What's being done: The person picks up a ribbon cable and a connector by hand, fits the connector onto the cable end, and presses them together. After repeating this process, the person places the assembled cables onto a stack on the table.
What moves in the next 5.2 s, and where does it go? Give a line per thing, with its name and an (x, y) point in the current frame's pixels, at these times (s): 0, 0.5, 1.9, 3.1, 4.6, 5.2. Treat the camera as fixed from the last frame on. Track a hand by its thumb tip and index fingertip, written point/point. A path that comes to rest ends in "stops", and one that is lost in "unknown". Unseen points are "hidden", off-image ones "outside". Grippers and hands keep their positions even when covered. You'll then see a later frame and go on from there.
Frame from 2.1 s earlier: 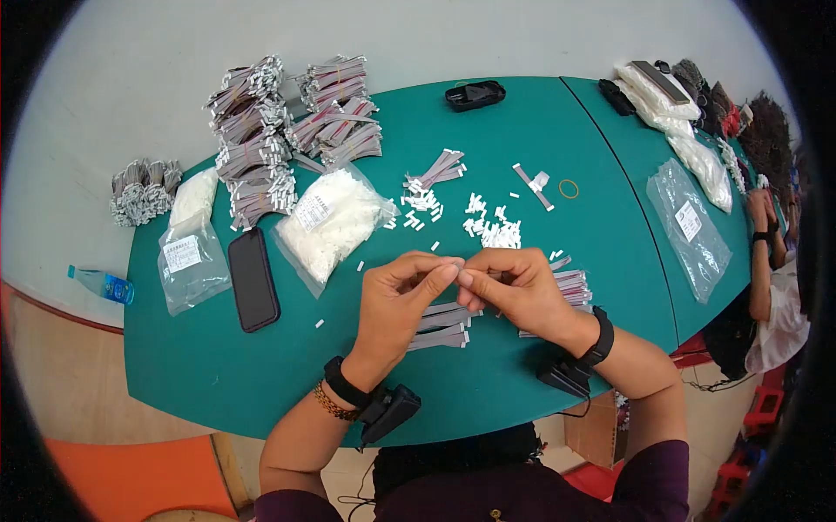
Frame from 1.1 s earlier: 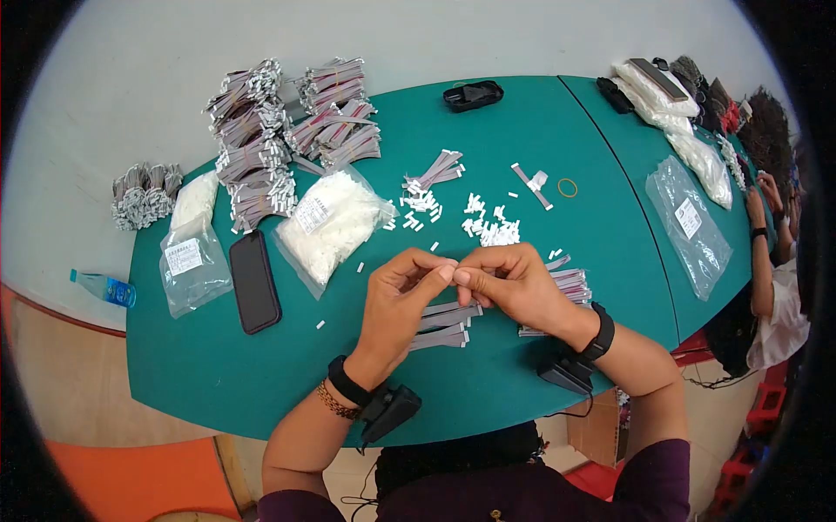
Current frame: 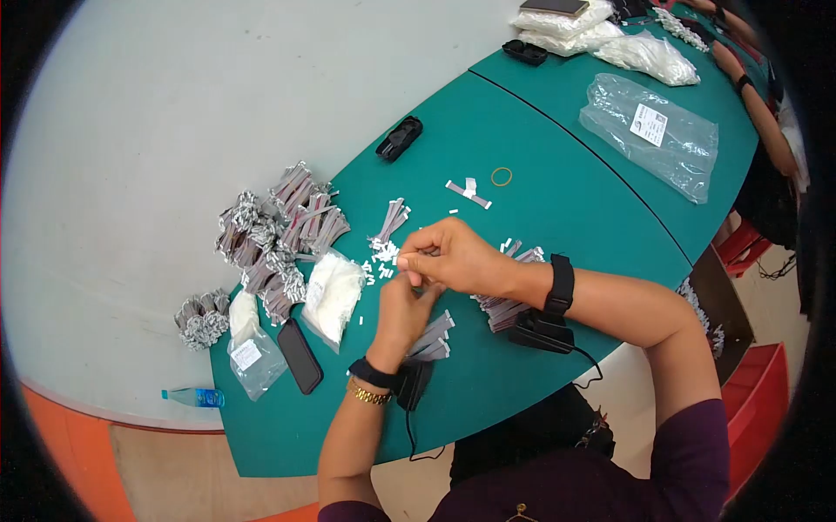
gray ribbon cable: (428, 253) (414, 279) (409, 301) (413, 301) stops
left hand: (435, 286)/(427, 273) (385, 299)/(386, 290) (378, 314)/(388, 299) unknown
right hand: (402, 262)/(407, 276) (394, 286)/(397, 297) (394, 311)/(402, 319) (394, 311)/(403, 318) (395, 312)/(409, 321) (398, 314)/(414, 319)

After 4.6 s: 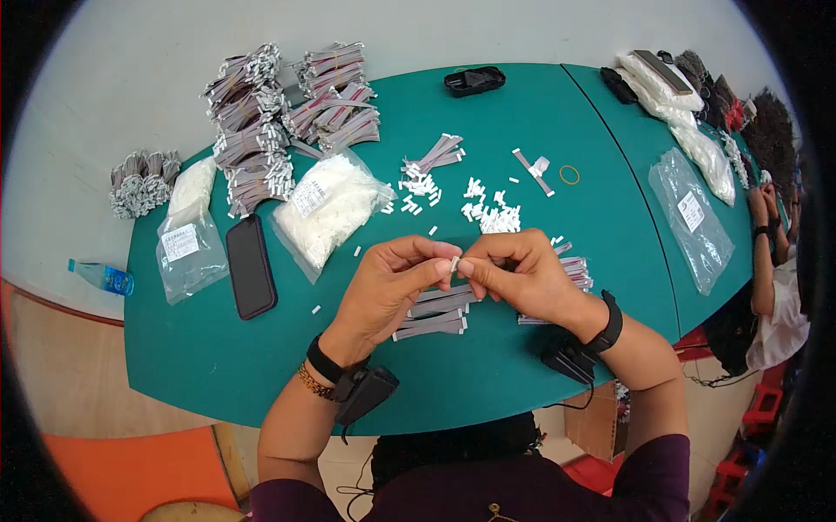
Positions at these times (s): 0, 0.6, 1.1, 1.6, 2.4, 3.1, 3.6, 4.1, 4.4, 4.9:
left hand: (445, 266)/(454, 252) (449, 267)/(455, 252) (453, 264)/(456, 251) (439, 245)/(451, 240) (452, 263)/(441, 280) (447, 255)/(445, 281) (450, 262)/(441, 285) (456, 264)/(444, 288) (447, 255)/(448, 284) (454, 264)/(443, 287)

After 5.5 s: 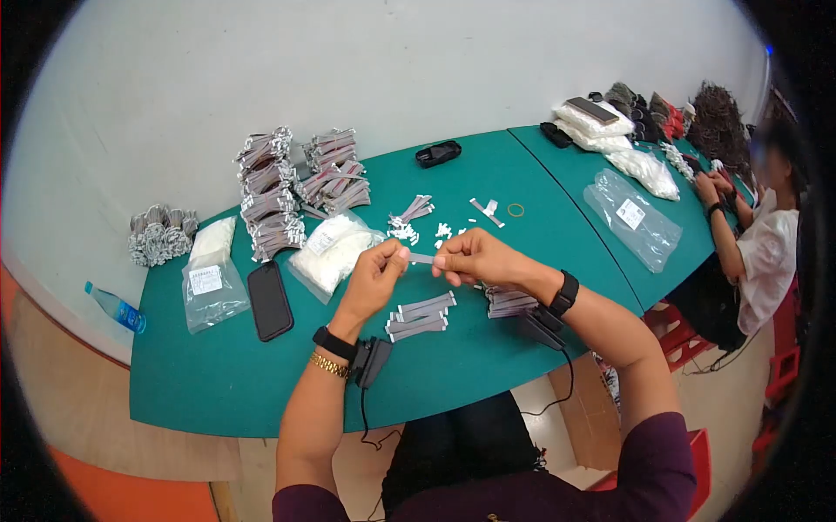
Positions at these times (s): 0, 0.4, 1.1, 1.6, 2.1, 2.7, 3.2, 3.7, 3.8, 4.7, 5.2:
gray ribbon cable: (423, 260) (420, 291) (426, 303) (426, 303) (426, 303) hidden hidden hidden hidden hidden hidden
small white connector: (406, 257) (400, 295) (397, 314) hidden hidden hidden hidden hidden hidden hidden hidden
gray ribbon cable: hidden hidden hidden (509, 276) (461, 257) (451, 278) (453, 280) (451, 278) (451, 278) (452, 283) (453, 286)
small white connector: hidden (399, 255) (429, 278) hidden hidden hidden hidden hidden hidden hidden hidden
left hand: (406, 250)/(399, 270) (400, 255)/(395, 278) (430, 282)/(418, 289) (434, 283)/(425, 289) (429, 262)/(428, 256) (435, 264)/(435, 263) stops
right hand: (438, 261)/(442, 277) (438, 295)/(439, 294) (507, 267)/(505, 263) (509, 275)/(506, 272) (462, 248)/(459, 256) (444, 266)/(441, 276) (447, 268)/(443, 277) (448, 268)/(442, 275) (448, 268)/(442, 275) (447, 271)/(441, 279) (444, 276)/(441, 284)

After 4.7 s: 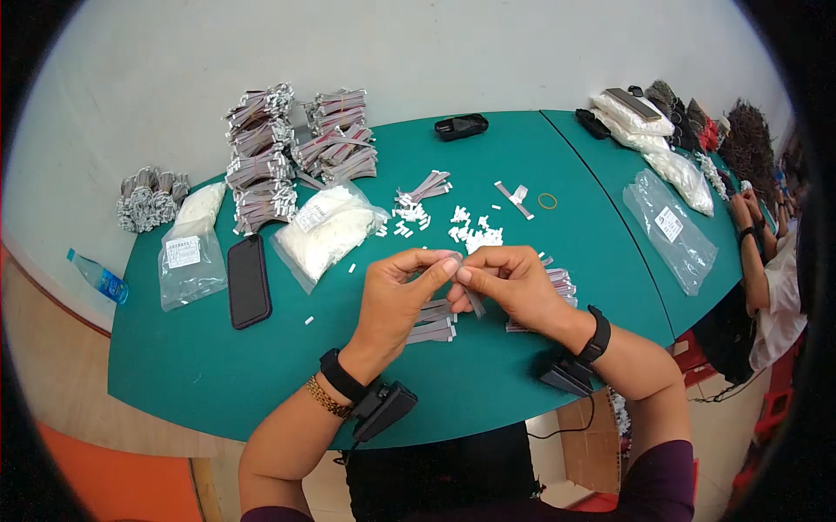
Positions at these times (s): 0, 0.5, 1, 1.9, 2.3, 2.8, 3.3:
gray ribbon cable: (469, 288) (471, 293) (504, 247) (509, 242) (491, 260) (488, 273) (489, 278)
small white connector: hidden hidden (470, 236) (470, 257) (448, 256) (444, 264) (449, 271)
left hand: (453, 262)/(458, 259) (452, 260)/(453, 262) (474, 249)/(476, 249) (466, 262)/(467, 257) (441, 257)/(451, 254) (439, 261)/(449, 258) (444, 267)/(455, 265)
right hand: (464, 273)/(455, 281) (460, 278)/(455, 288) (493, 232)/(485, 247) (492, 236)/(484, 248) (472, 262)/(466, 273) (464, 277)/(464, 288) (463, 280)/(463, 291)

